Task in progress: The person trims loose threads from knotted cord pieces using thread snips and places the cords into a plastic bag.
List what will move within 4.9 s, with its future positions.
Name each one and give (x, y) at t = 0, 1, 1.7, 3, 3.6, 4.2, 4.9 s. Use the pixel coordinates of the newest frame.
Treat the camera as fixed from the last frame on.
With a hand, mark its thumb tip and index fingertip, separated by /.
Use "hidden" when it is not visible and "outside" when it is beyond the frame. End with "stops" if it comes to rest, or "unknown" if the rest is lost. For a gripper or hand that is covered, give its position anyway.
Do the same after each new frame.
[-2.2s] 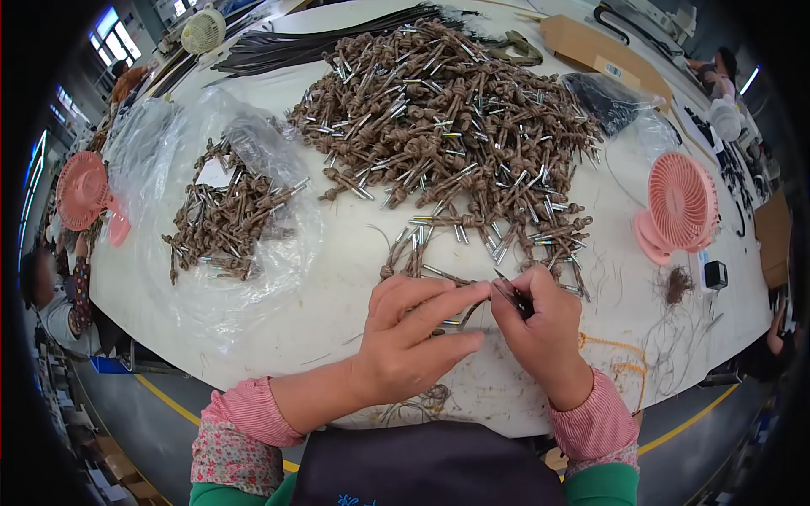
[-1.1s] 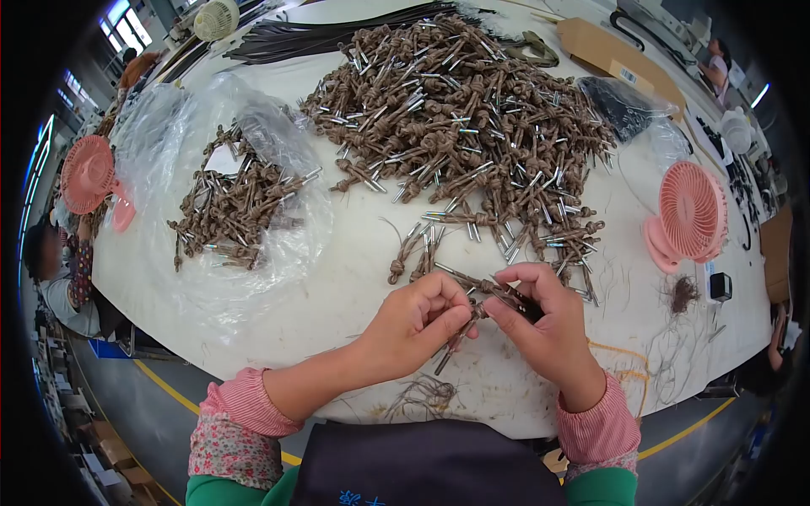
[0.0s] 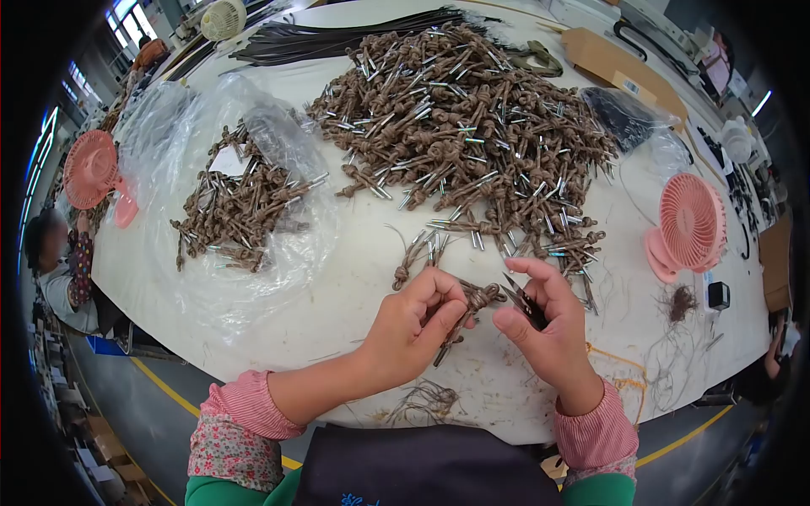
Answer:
black thread snips: (526, 305) (425, 422) hidden hidden (668, 295) (698, 292) (721, 290)
brown knotted cord with metal tips: (456, 331) (344, 207) (382, 232) stops
tangle of thread scraps: (424, 401) (409, 412) (681, 303) hidden hidden hidden hidden
left hand: (461, 305)/(459, 301) (335, 224)/(336, 196) (392, 306)/(411, 273) (428, 304)/(443, 295) (472, 328)/(475, 314) (481, 322)/(486, 311) (471, 313)/(483, 295)
right hand: (503, 307)/(508, 290) (435, 423)/(430, 392) (694, 284)/(707, 268) (689, 249)/(694, 231) (655, 277)/(643, 264) (701, 261)/(704, 264) (742, 271)/(737, 260)

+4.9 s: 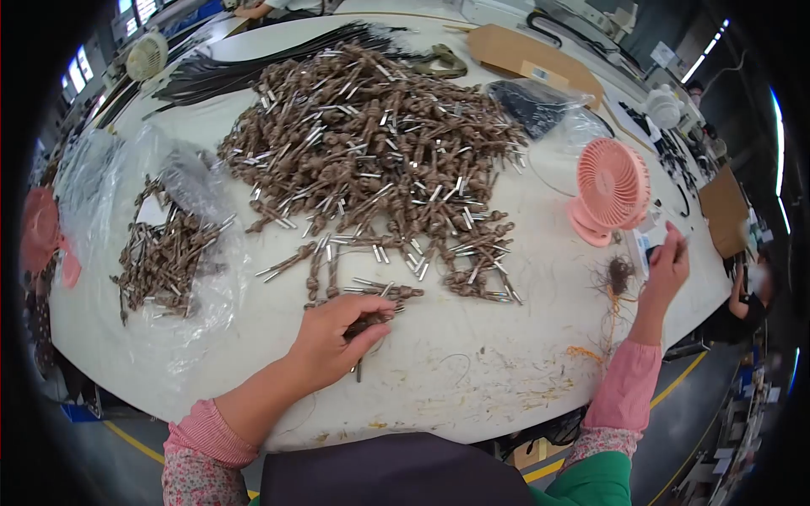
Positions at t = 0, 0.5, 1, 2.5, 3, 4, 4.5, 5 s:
black thread snips: (656, 254) (423, 335) (443, 339) (456, 312) (438, 340) (427, 324) (415, 321) (418, 327)
brown knotted cord with metal tips: hidden (377, 328) (386, 335) (393, 314) (391, 327) (375, 317) stops
left hand: (382, 327)/(389, 308) (373, 339)/(383, 301) (372, 339)/(373, 330) (348, 302)/(350, 282) (373, 327)/(378, 322) (373, 327)/(372, 324) (375, 327)/(373, 322) (379, 329)/(373, 325)
right hand: (676, 232)/(669, 222) (407, 338)/(383, 308) (411, 334)/(416, 328) (428, 313)/(433, 306) (414, 343)/(414, 325) (410, 330)/(411, 296) (417, 327)/(403, 307) (425, 331)/(402, 314)

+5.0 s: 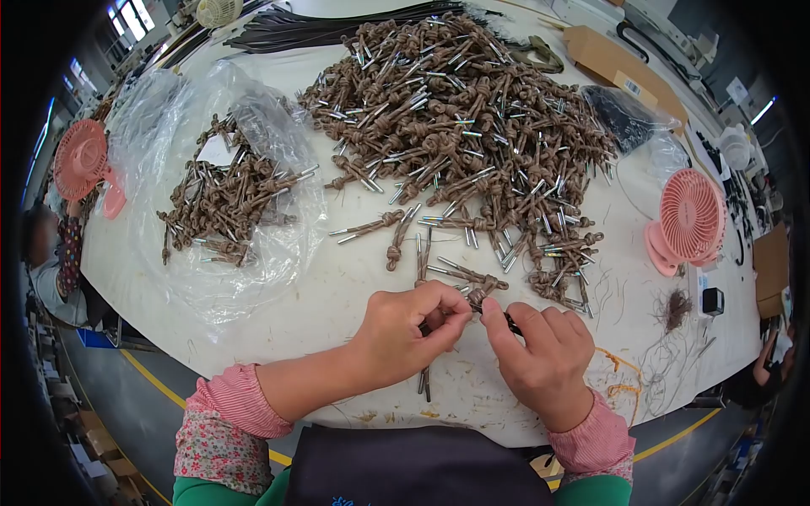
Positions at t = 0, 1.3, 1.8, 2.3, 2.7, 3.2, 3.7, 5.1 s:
black thread snips: (509, 323) (531, 324) (536, 321) (510, 347) (521, 335) (522, 315) (508, 316) (533, 318)
brown knotted cord with metal tips: hidden (484, 324) (476, 306) (480, 319) (482, 323) (466, 306) (467, 301) hidden
left hand: (466, 318)/(461, 312) (471, 326)/(467, 320) (462, 315)/(473, 275) (455, 322)/(473, 310) (455, 330)/(468, 322) (464, 306)/(461, 302) (463, 303)/(461, 301) (474, 326)/(471, 320)
right hand: (513, 328)/(497, 306) (503, 330)/(505, 306) (507, 316)/(516, 304) (496, 340)/(501, 319) (497, 334)/(507, 319) (498, 322)/(511, 292) (509, 317)/(501, 300) (508, 313)/(507, 296)

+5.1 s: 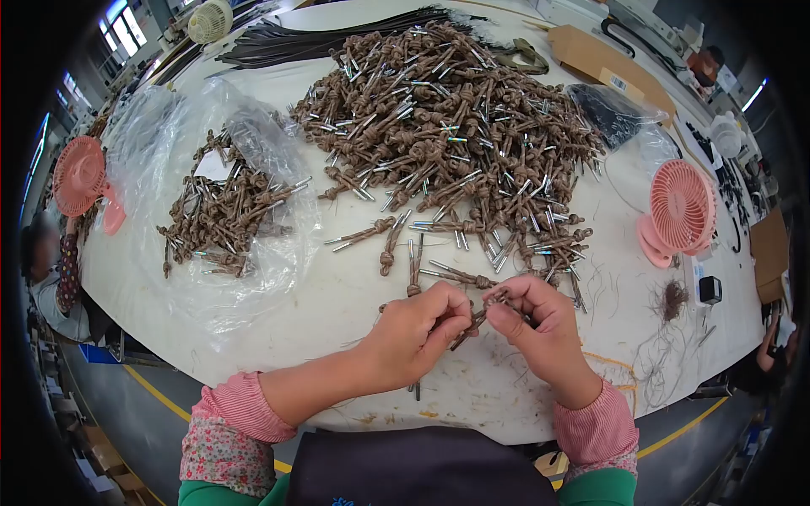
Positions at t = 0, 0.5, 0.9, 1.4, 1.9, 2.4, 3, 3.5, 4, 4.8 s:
black thread snips: (521, 314) (536, 303) (530, 306) (526, 312) (517, 324) (520, 323) (504, 347) (507, 314) (500, 315) (569, 281)
brown knotted cord with metal tips: (476, 320) (476, 304) (475, 311) (471, 313) (468, 311) (472, 319) (472, 323) (458, 299) (460, 299) hidden
left hand: (466, 325)/(462, 319) (464, 324)/(470, 277) (472, 336)/(477, 304) (471, 331)/(480, 301) (452, 319)/(455, 311) (455, 324)/(459, 302) (458, 325)/(464, 313) (453, 301)/(453, 300) (456, 304)/(453, 301) (440, 309)/(447, 307)
right hand: (497, 310)/(495, 294) (506, 304)/(507, 280) (504, 303)/(498, 286) (500, 318)/(493, 297) (485, 327)/(480, 302) (508, 324)/(494, 304) (495, 335)/(486, 316) (493, 315)/(502, 283) (503, 316)/(489, 298) (541, 276)/(541, 270)

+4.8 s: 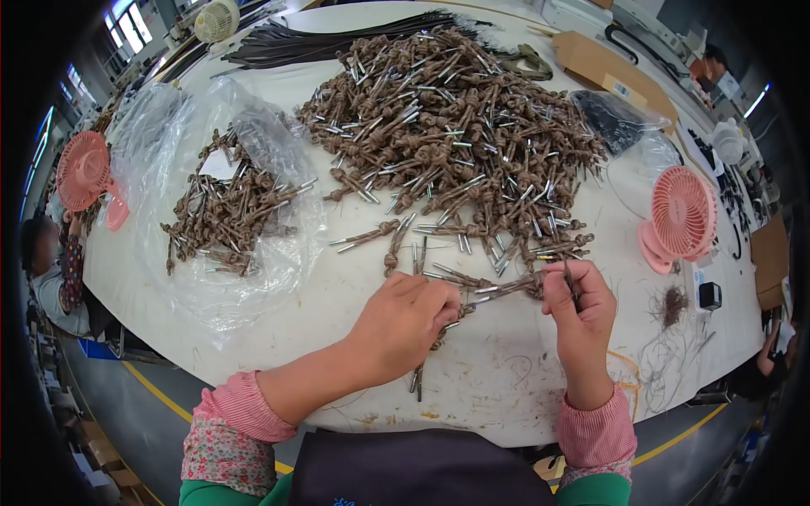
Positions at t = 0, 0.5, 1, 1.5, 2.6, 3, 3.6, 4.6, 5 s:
black thread snips: (571, 285) (530, 307) (520, 314) (529, 325) (499, 336) (505, 333) (517, 318) (501, 318) (506, 321)
brown knotted cord with metal tips: (509, 288) (403, 221) hidden hidden hidden hidden hidden hidden hidden
brown knotted cord with metal tips: (466, 278) (466, 278) (464, 292) (467, 316) (462, 323) (471, 321) (466, 322) (463, 312) (460, 322)
left hand: (443, 311)/(450, 309) (404, 252)/(416, 239) (451, 293)/(466, 262) (468, 321)/(479, 303) (456, 341)/(468, 327) (456, 328)/(466, 326) (462, 328)/(461, 326) (455, 313)/(451, 306) (455, 315)/(454, 309)
right hand: (543, 279)/(544, 274) (506, 307)/(511, 276) (504, 314)/(501, 294) (503, 324)/(507, 324) (490, 339)/(493, 335) (491, 338)/(498, 335) (500, 318)/(494, 336) (494, 323)/(488, 304) (507, 324)/(491, 306)

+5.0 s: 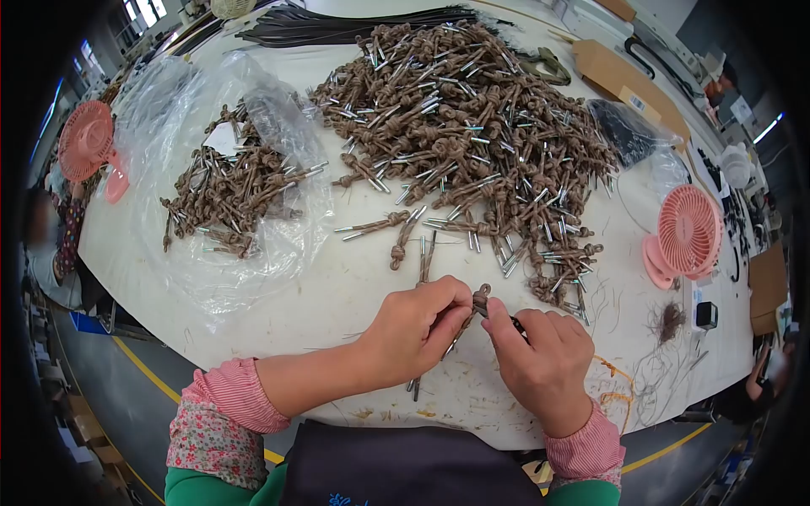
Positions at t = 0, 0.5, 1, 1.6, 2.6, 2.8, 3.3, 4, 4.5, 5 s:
black thread snips: (514, 324) (520, 323) (526, 322) (518, 317) (511, 320) (512, 322) (486, 310) (556, 298) (528, 326) (538, 325)
brown knotted cord with metal tips: hidden hidden hidden hidden hidden hidden hidden (502, 296) (489, 313) (490, 327)
left hand: (463, 314)/(463, 308) (466, 315)/(468, 310) (467, 319)/(467, 313) (468, 319)/(476, 306) (463, 306)/(462, 303) (464, 306)/(462, 303) (467, 311)/(464, 307) (456, 319)/(461, 312) (467, 320)/(482, 307) (477, 340)/(476, 331)
right hand: (514, 327)/(500, 308) (504, 326)/(501, 309) (498, 334)/(508, 294) (496, 321)/(503, 294) (512, 328)/(498, 306) (509, 326)/(497, 306) (502, 323)/(500, 306) (537, 292)/(540, 302) (503, 324)/(515, 324) (504, 335)/(518, 326)

